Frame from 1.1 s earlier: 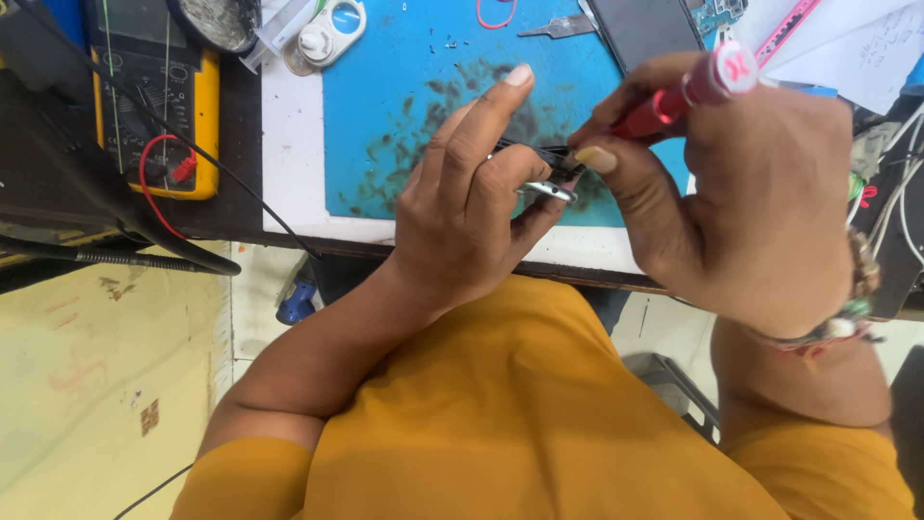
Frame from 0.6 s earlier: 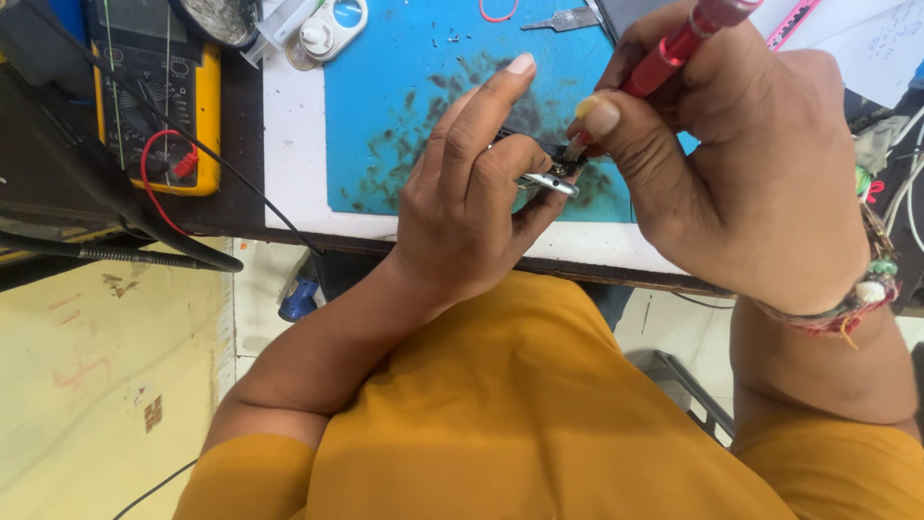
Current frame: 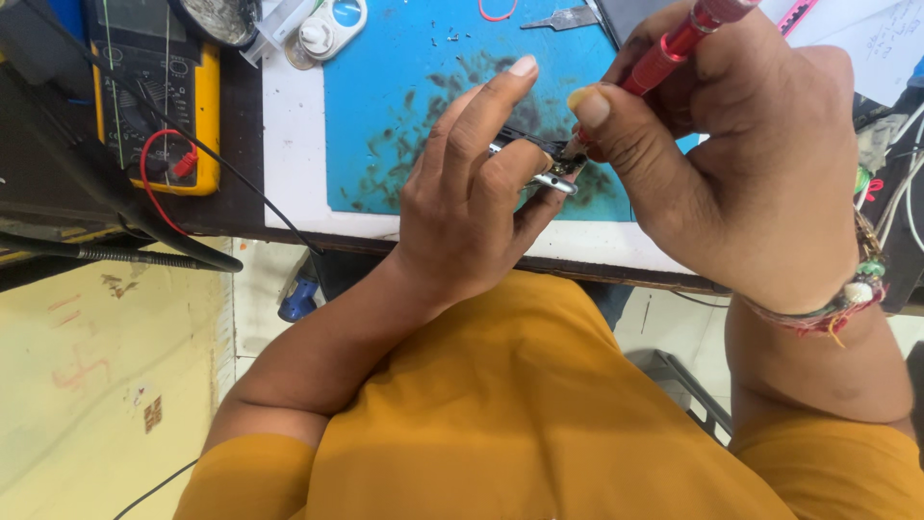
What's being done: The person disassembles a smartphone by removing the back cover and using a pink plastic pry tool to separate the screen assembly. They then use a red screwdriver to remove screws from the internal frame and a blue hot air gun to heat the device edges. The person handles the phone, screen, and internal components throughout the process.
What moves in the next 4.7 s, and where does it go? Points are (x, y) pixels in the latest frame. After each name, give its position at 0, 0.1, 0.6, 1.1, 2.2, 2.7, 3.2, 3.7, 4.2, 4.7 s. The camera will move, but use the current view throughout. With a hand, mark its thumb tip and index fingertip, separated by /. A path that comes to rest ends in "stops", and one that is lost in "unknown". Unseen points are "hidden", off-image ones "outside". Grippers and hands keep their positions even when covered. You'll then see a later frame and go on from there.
smartphone body with exposed frame: (531, 160) (532, 161) (530, 161) (526, 162) (488, 154) (471, 146) (499, 226) (512, 222) (464, 178) (437, 153)
red screwdriver: (654, 68) (655, 67) (655, 75) (663, 66) (610, 169) (843, 103) (805, 122) (672, 140) (828, 44) (848, 42)
copper-backed phone screen panel: hidden hidden hidden hidden (573, 127) (783, 72) (767, 57) stops
blue handheld tool with metal tip: hidden hidden hidden (877, 102) (877, 102) (877, 102) (877, 102) (877, 102) (877, 102) (900, 137)
left hand: (568, 173)/(529, 154) (562, 174)/(531, 154) (568, 179)/(535, 155) (568, 189)/(533, 154) (546, 184)/(490, 138) (524, 184)/(458, 129) (467, 184)/(482, 117) (469, 159)/(540, 110) (433, 116)/(460, 38) (349, 175)/(402, 64)
right hand: (595, 95)/(641, 94) (599, 93)/(640, 94) (591, 101)/(639, 109) (597, 87)/(642, 98) (600, 151)/(603, 136) (793, 86)/(798, 105) (765, 111)/(785, 103) (654, 146)/(665, 129) (844, 102)/(866, 70) (807, 196)/(854, 170)

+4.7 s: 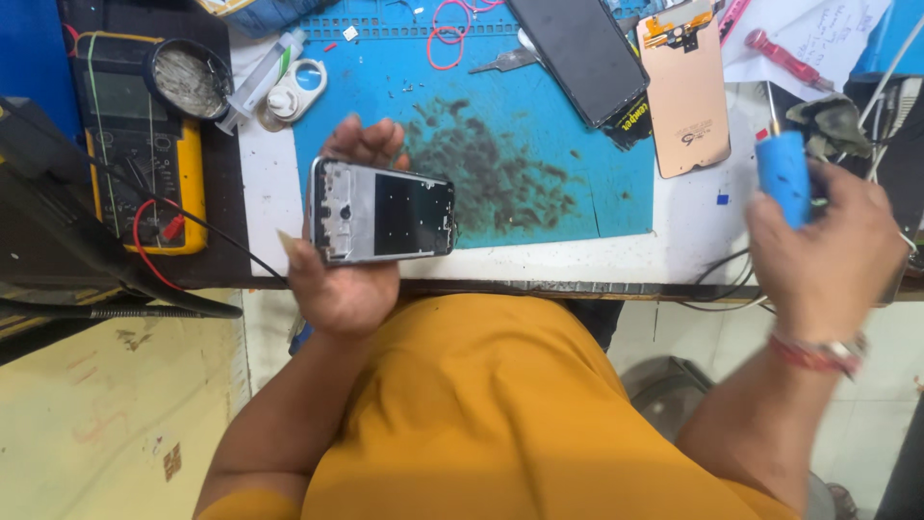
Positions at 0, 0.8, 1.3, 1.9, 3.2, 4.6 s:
smartphone body with exposed frame: (383, 212) (387, 226) (434, 206) (481, 202) (421, 125) (424, 128)
blue handheld tool with metal tip: (784, 179) (788, 123) (658, 214) (521, 310) (454, 305) (450, 308)
left hand: (293, 247)/(347, 133) (247, 208)/(352, 167) (333, 172)/(404, 154) (401, 161)/(482, 146) (322, 164)/(387, 81) (361, 182)/(398, 93)
right hand: (770, 209)/(812, 182) (681, 144)/(755, 123) outside (577, 307)/(576, 261) (502, 299)/(543, 260) (482, 317)/(515, 275)

